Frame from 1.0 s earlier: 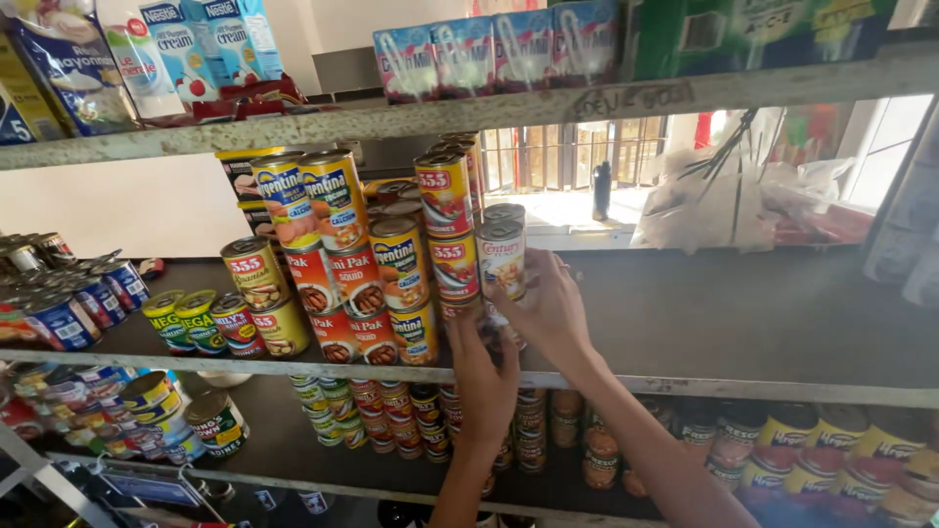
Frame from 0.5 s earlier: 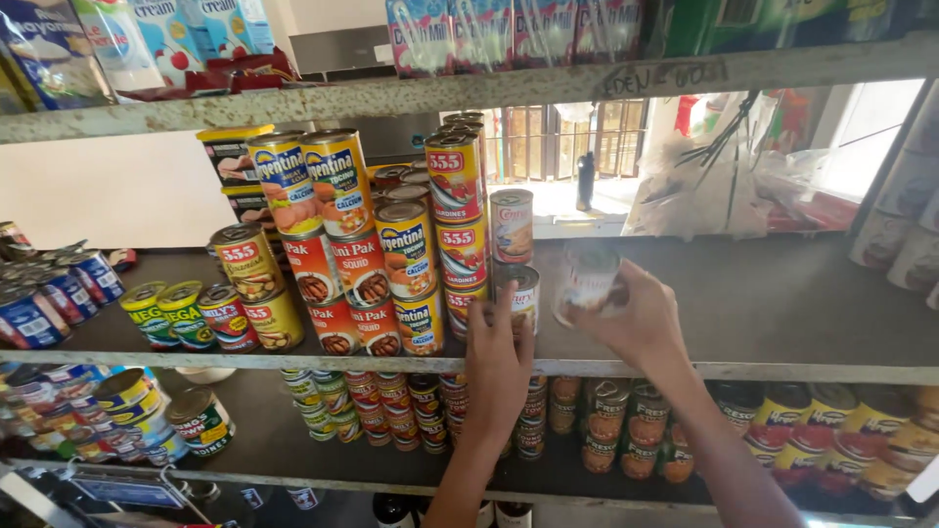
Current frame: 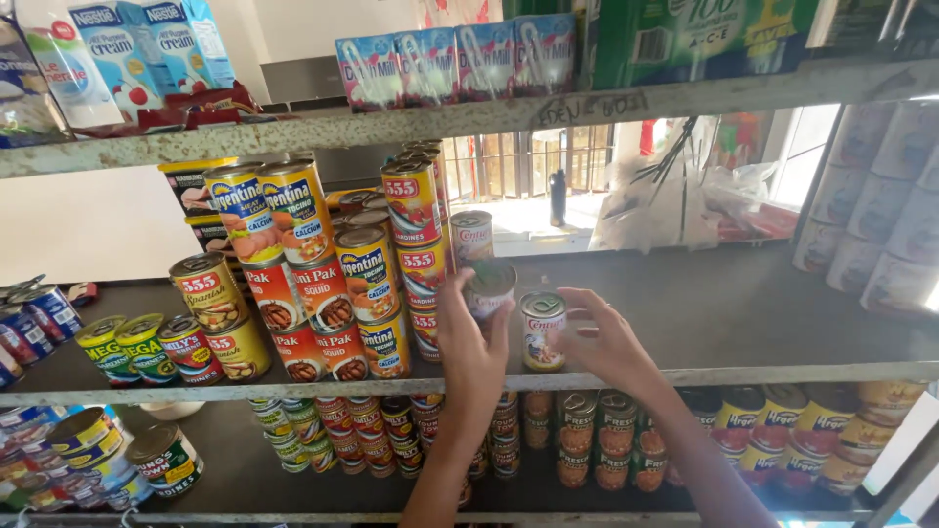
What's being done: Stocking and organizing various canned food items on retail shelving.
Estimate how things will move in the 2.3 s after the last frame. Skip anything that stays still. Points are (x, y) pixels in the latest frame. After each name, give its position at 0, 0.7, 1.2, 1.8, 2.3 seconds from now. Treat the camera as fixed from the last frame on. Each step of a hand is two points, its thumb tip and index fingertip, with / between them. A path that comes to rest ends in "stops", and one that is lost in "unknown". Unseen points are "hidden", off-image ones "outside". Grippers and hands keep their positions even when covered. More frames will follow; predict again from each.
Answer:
white Century tuna can: (543, 331) (554, 347) (602, 340) stops
white Century tuna can: (489, 292) (538, 271) (598, 267) (598, 263) hidden
white Century tuna can: (472, 239) (472, 239) (472, 239) (476, 241) (535, 192)
left hand: (507, 302)/(474, 273) (560, 304)/(535, 270) (592, 310)/(579, 289) (506, 286)/(475, 261) (568, 302)/(514, 222)
right hand: (544, 343)/(560, 291) (556, 315)/(550, 286) (599, 320)/(598, 289) (491, 271)/(508, 233) (545, 233)/(569, 181)

